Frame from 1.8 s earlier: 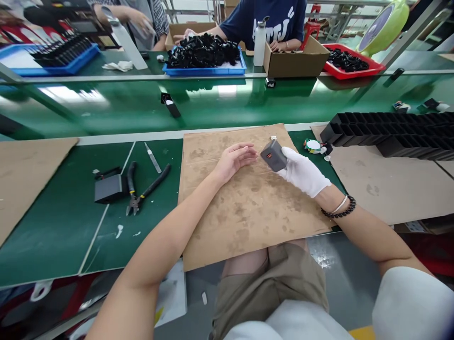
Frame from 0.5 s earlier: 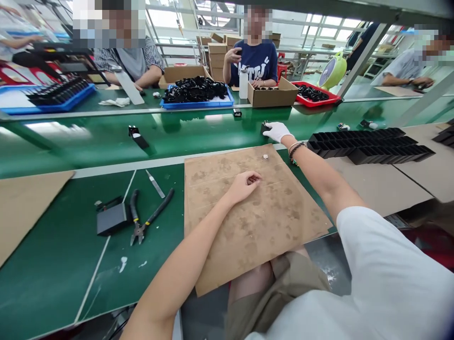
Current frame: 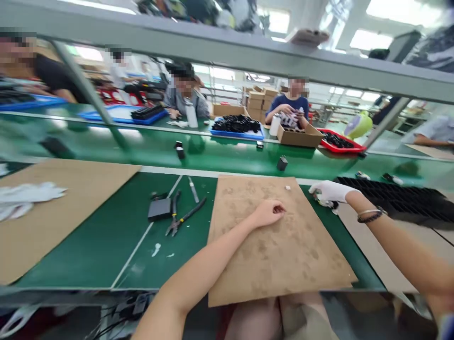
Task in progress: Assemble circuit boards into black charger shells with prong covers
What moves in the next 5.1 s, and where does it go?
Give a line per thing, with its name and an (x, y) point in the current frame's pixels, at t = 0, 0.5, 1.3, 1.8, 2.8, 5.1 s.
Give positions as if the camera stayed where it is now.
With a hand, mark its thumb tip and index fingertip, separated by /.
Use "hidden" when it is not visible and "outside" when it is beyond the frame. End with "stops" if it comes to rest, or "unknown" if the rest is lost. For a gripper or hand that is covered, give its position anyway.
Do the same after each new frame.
smartphone: (309, 38) (309, 38) hidden hidden outside hidden
row of black charger shells: (369, 191) (369, 191) (369, 191) (369, 191) hidden (377, 198)
circuit board with prong cover: (326, 200) (318, 212) (335, 224) (323, 196) stops
left hand: (280, 215)/(286, 215) (280, 218)/(286, 217) (281, 217)/(286, 218) (281, 216)/(287, 218) (282, 220)/(287, 218) (335, 196)/(332, 190)
right hand: (317, 198)/(309, 195) (314, 208)/(299, 198) (320, 221)/(325, 219) (313, 193)/(306, 181) outside (386, 180)/(391, 179)

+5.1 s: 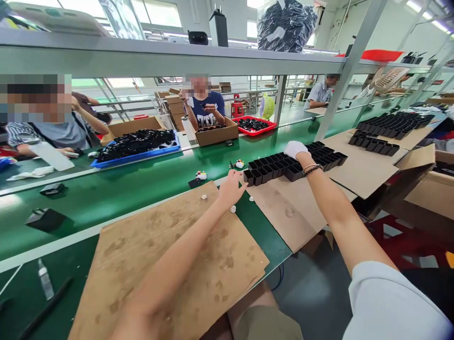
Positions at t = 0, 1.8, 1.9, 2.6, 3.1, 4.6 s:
row of black charger shells: (273, 170) (149, 227) stops
circuit board with prong cover: (238, 164) (200, 174) (200, 171) (200, 207) (200, 255) (203, 299)
circuit board with prong cover: (199, 178) (152, 194) (156, 196) (130, 282) (139, 304) (139, 304)
black charger shell: hidden hidden hidden (78, 256) (78, 256) (165, 331)
left hand: (245, 184)/(242, 177) (157, 187)/(150, 185) (166, 189)/(163, 186) (134, 276)/(155, 256) (124, 262)/(138, 243) (204, 328)/(194, 277)
right hand: (280, 149)/(285, 146) (198, 174)/(202, 170) (197, 173)/(200, 170) unknown

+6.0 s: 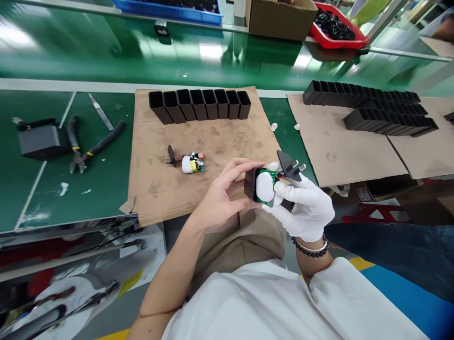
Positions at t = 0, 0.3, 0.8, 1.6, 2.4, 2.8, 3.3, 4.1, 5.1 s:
circuit board with prong cover: (267, 186) (265, 187) (258, 182) (266, 161) (252, 166) (254, 171) (253, 171) (274, 148) (247, 175)
black charger shell: (250, 184) (248, 184) (256, 186) (266, 167) (252, 167) (256, 171) (258, 170) (277, 148) (250, 174)
left hand: (258, 202)/(267, 166) (257, 202)/(265, 167) (255, 203)/(256, 167) (264, 177)/(258, 158) (258, 181)/(253, 159) (253, 177)/(254, 165) (255, 175)/(250, 164) (233, 167)/(226, 155) (246, 181)/(240, 173)
right hand: (263, 200)/(267, 190) (262, 201)/(265, 192) (248, 206)/(247, 190) (264, 165)/(274, 166) (245, 169)/(253, 178) (254, 184)/(253, 175) (253, 183)/(255, 178) (257, 167)/(265, 159) (243, 185)/(240, 180)

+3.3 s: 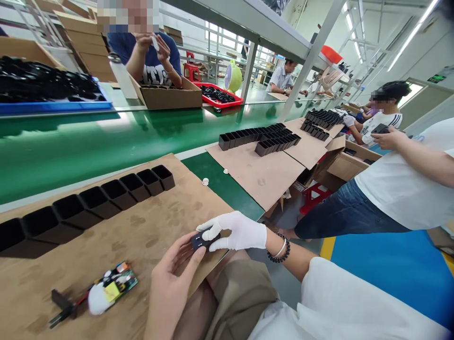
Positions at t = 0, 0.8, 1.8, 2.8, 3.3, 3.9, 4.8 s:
circuit board with prong cover: (201, 241) (209, 210) (195, 249) (165, 262) (149, 289) (151, 295) (196, 220)
black charger shell: (201, 244) (208, 214) (195, 252) (172, 264) (157, 286) (157, 293) (196, 223)
left hand: (203, 246)/(195, 232) (173, 256)/(160, 244) (196, 259)/(188, 250) (169, 254)/(168, 237) (107, 300)/(145, 275) (104, 302)/(148, 280) (122, 289)/(139, 268)
right hand: (206, 253)/(205, 247) (202, 236)/(206, 224) (195, 264)/(190, 260) (171, 266)/(169, 245) (154, 307)/(157, 261) (171, 299)/(154, 272) (197, 227)/(192, 220)

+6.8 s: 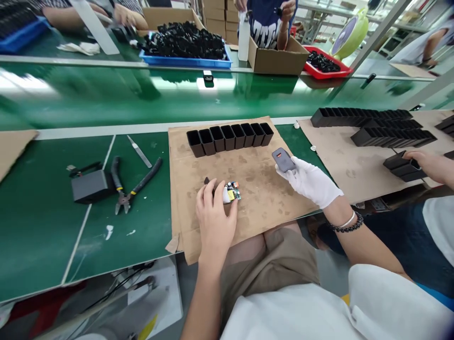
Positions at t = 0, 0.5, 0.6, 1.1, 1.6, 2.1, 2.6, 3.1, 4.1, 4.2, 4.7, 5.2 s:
circuit board with prong cover: (283, 160) (265, 102) (262, 101) (234, 85) (159, 99) (244, 101) (231, 106) stops
circuit board with prong cover: (228, 193) (229, 191) (228, 191) (229, 192) (226, 191) (226, 191) (223, 190) (253, 187) (330, 246) (331, 247) (349, 257) (356, 254)
black charger shell: (283, 160) (265, 103) (262, 102) (234, 84) (155, 97) (244, 102) (231, 109) stops
black charger shell: (195, 144) (195, 144) (195, 144) (195, 144) (195, 144) (195, 144) (195, 144) (196, 142) (271, 235) (273, 236) (283, 241) (281, 242)
left hand: (235, 198)/(229, 182) (229, 198)/(227, 180) (229, 199)/(227, 181) (223, 196)/(220, 187) (216, 197)/(215, 194) (203, 202)/(198, 193) (204, 200)/(198, 193) (213, 153)/(190, 128) (296, 248)/(279, 213) (296, 248)/(281, 212) (309, 255)/(293, 216) (309, 259)/(285, 219)
right hand: (290, 156)/(280, 160) (265, 105)/(264, 100) (264, 109)/(262, 103) (240, 84)/(238, 87) (206, 92)/(209, 97) (241, 97)/(243, 99) (232, 208)/(215, 205) (256, 197)/(253, 200) (310, 258)/(339, 261) (313, 260)/(342, 268) (328, 269)/(373, 286) (343, 271)/(357, 251)

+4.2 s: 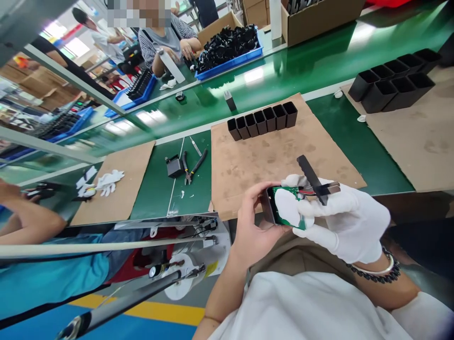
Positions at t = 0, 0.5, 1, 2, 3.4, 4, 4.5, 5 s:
circuit board with prong cover: (292, 206) (302, 214) (301, 208) (288, 186) (274, 211) (268, 210) (263, 196) (260, 187)
black charger shell: (270, 205) (274, 208) (272, 209) (264, 199) (259, 207) (256, 207) (254, 209) (260, 200)
left hand: (294, 221)/(274, 184) (302, 227)/(278, 185) (300, 229)/(273, 188) (292, 203)/(273, 181) (281, 211)/(246, 163) (275, 206)/(236, 156) (268, 212)/(238, 167) (286, 206)/(233, 161)
right hand: (291, 223)/(296, 223) (302, 232)/(311, 236) (300, 227)/(316, 211) (293, 198)/(303, 181) (278, 228)/(275, 221) (274, 226)/(271, 223) unknown

